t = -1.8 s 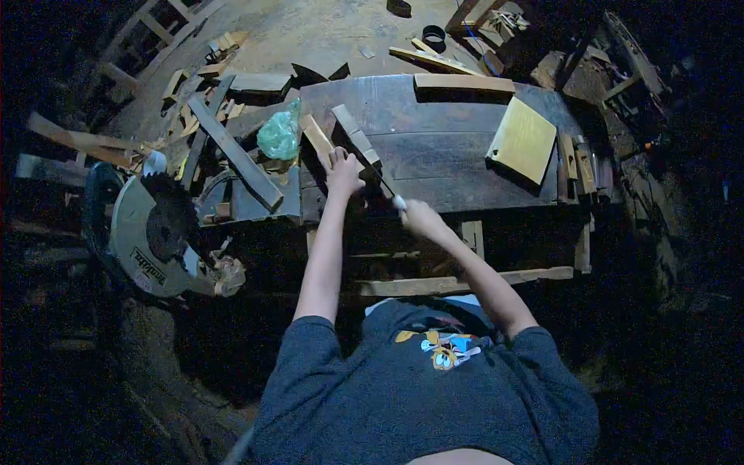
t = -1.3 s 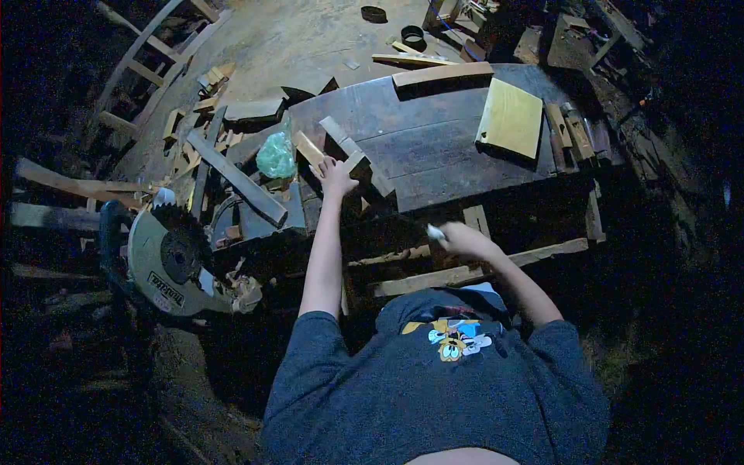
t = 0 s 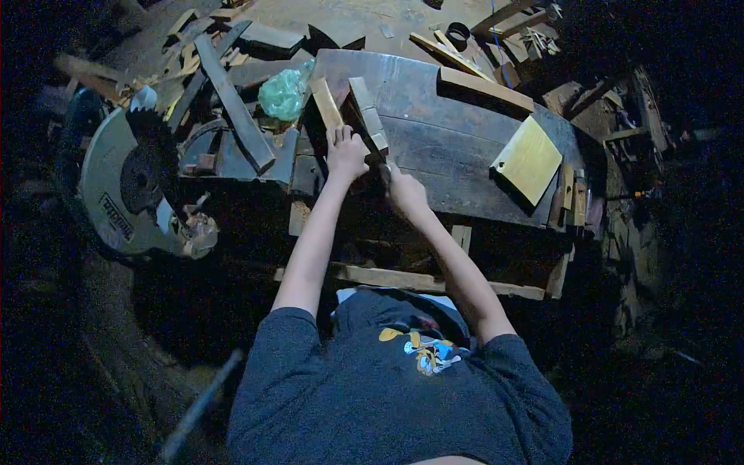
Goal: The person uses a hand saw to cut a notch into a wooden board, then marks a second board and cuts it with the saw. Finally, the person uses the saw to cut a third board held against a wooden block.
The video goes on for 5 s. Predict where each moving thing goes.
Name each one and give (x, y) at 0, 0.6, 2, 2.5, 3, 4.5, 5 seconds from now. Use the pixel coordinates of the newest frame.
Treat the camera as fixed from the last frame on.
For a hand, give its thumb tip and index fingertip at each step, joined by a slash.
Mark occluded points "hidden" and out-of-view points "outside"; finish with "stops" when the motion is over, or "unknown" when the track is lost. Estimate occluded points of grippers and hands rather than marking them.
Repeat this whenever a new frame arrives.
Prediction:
small hand saw: (380, 160) (405, 195) (393, 181) (438, 226) (411, 190) (399, 189) (406, 189)
left hand: (363, 164)/(355, 141) (362, 164)/(353, 141) (368, 165)/(357, 142) (368, 156)/(355, 140) (363, 158)/(359, 143) (361, 146)/(356, 145) (367, 147)/(361, 143)
right hand: (389, 185)/(391, 170) (416, 223)/(416, 209) (401, 205)/(403, 193) (446, 259)/(447, 249) (419, 217)/(421, 211) (404, 208)/(408, 202) (416, 217)/(418, 209)

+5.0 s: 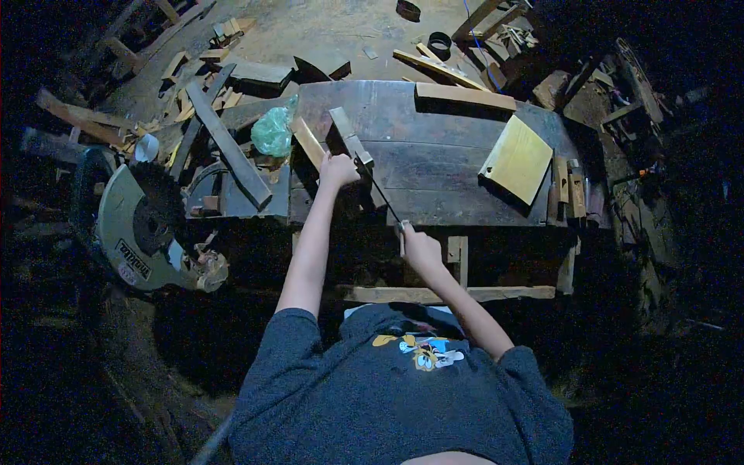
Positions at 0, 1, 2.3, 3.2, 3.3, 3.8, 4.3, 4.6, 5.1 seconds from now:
small hand saw: (391, 209) (383, 194) (402, 216) (385, 202) (395, 219) (395, 218) (431, 255) (462, 276) (467, 279)
short notched wooden piece: (351, 165) (349, 162) (346, 163) (348, 162) (350, 166) (351, 162) (315, 217) (307, 322) (313, 302)
left hand: (353, 174)/(347, 171) (354, 172)/(343, 170) (350, 178)/(336, 158) (348, 175)/(341, 166) (349, 174)/(341, 165) (350, 180)/(343, 158) (326, 226)/(322, 204) (317, 319)/(313, 314) (326, 306)/(309, 297)
right hand: (403, 235)/(405, 227) (393, 217)/(396, 210) (412, 242)/(417, 234) (393, 223)/(393, 207) (407, 243)/(403, 224) (406, 240)/(409, 230) (435, 291)/(439, 282) (466, 307)/(468, 302) (470, 312)/(473, 307)

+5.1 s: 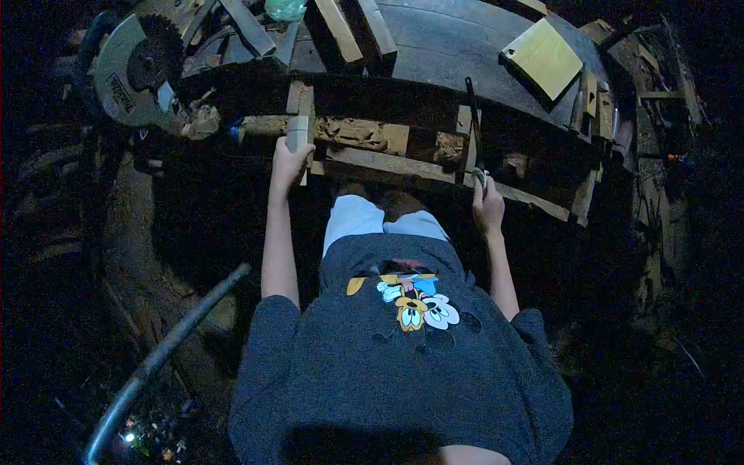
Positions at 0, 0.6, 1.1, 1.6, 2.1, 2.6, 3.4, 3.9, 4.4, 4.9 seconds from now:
small hand saw: (477, 142) (451, 104) (451, 95) (405, 59) (390, 57) (382, 46) (383, 45) (384, 45) (378, 39) (380, 40)
short notched wooden piece: (298, 142) (342, 31) (352, 22) stops
left hand: (311, 145)/(295, 138) (348, 40)/(339, 28) (354, 33)/(347, 15) (357, 33)/(348, 15) (347, 24)/(345, 18) (346, 26)/(345, 21) (346, 23)/(345, 19) (352, 29)/(343, 19) (345, 23)/(343, 19) (345, 23)/(342, 20)
right hand: (477, 181)/(481, 179) (445, 135)/(451, 133) (444, 127)/(450, 130) (411, 82)/(415, 77) (404, 81)/(407, 75) (396, 70)/(401, 65) (393, 59)/(398, 57) (401, 67)/(401, 62) (392, 58)/(394, 51) (394, 62)/(398, 57)

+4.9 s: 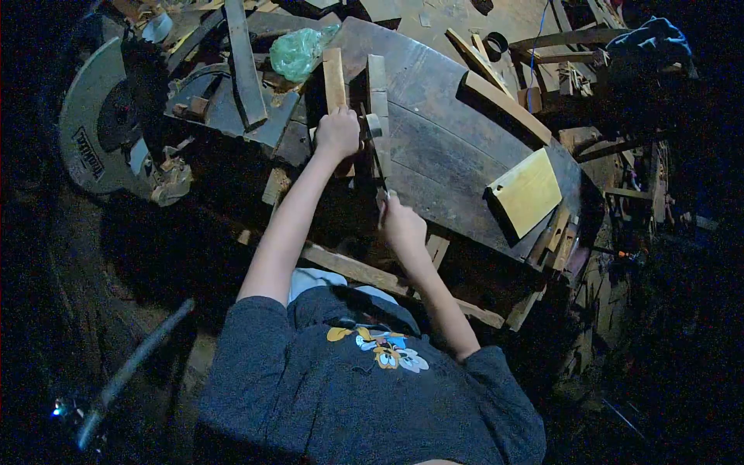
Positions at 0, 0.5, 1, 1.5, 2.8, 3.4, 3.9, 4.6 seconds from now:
small hand saw: (380, 174) (375, 169) (382, 189) (385, 176) (363, 147) (363, 183) (371, 200) (371, 164)
left hand: (349, 127)/(347, 121) (352, 126)/(350, 122) (356, 136)/(348, 121) (352, 133)/(348, 122) (355, 140)/(353, 124) (356, 141)/(353, 125) (365, 143)/(358, 130) (355, 140)/(354, 127)
right hand: (386, 209)/(391, 200) (380, 198)/(384, 195) (385, 220)/(391, 214) (392, 209)/(395, 204) (358, 171)/(366, 177) (358, 210)/(367, 208) (363, 234)/(374, 232) (366, 191)/(376, 184)

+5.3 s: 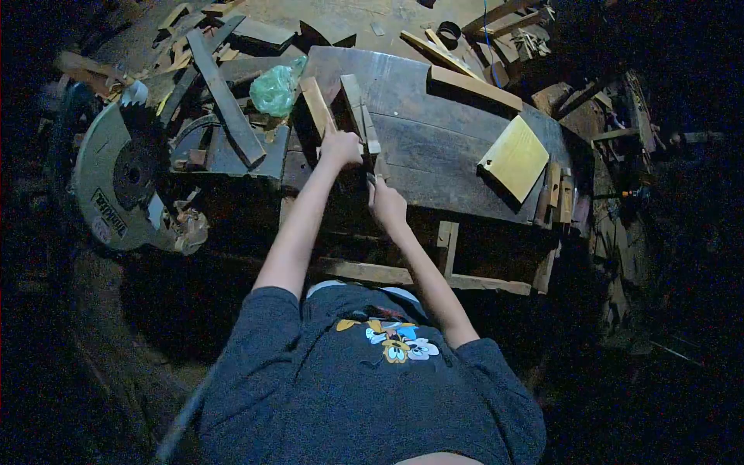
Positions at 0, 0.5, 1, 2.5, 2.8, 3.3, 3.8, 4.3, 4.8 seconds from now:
small hand saw: (369, 160) (370, 155) (372, 152) (373, 153) (386, 186) (391, 202) (398, 217) (395, 213) (385, 183)
short notched wooden piece: (353, 149) (355, 146) (357, 137) (355, 133) (358, 136) (358, 147) (360, 148) (357, 146) (353, 146)
left hand: (357, 160)/(350, 149) (358, 155)/(350, 146) (361, 150)/(347, 140) (358, 154)/(345, 142) (357, 155)/(349, 143) (360, 145)/(356, 145) (362, 162)/(357, 143) (354, 164)/(354, 143) (352, 164)/(347, 146)
right hand: (372, 186)/(378, 183) (373, 180)/(379, 178) (376, 173)/(382, 172) (374, 168)/(380, 163) (393, 213)/(398, 210) (397, 232)/(401, 226) (409, 246)/(412, 237) (405, 242)/(408, 232) (393, 210)/(396, 202)

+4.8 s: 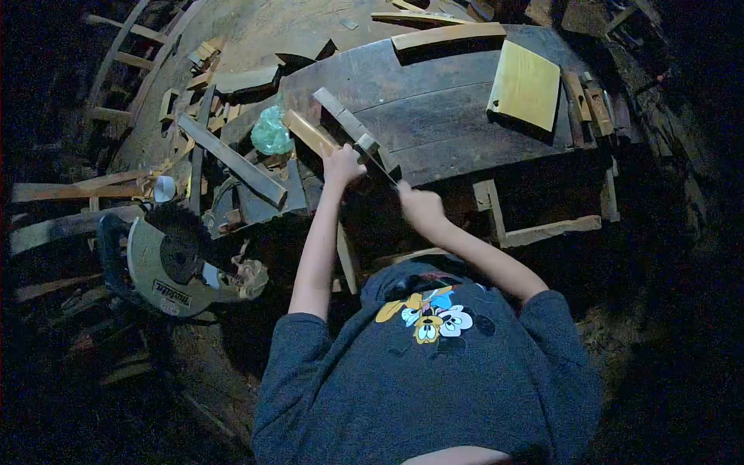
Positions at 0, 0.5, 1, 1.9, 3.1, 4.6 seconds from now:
small hand saw: (387, 176) (388, 171) (378, 157) (400, 190) (386, 170) (395, 175)
right hand: (406, 198)/(406, 189) (407, 193)/(405, 186) (393, 179)/(392, 172) (419, 212)/(422, 199) (401, 188)/(405, 183) (416, 194)/(421, 192)

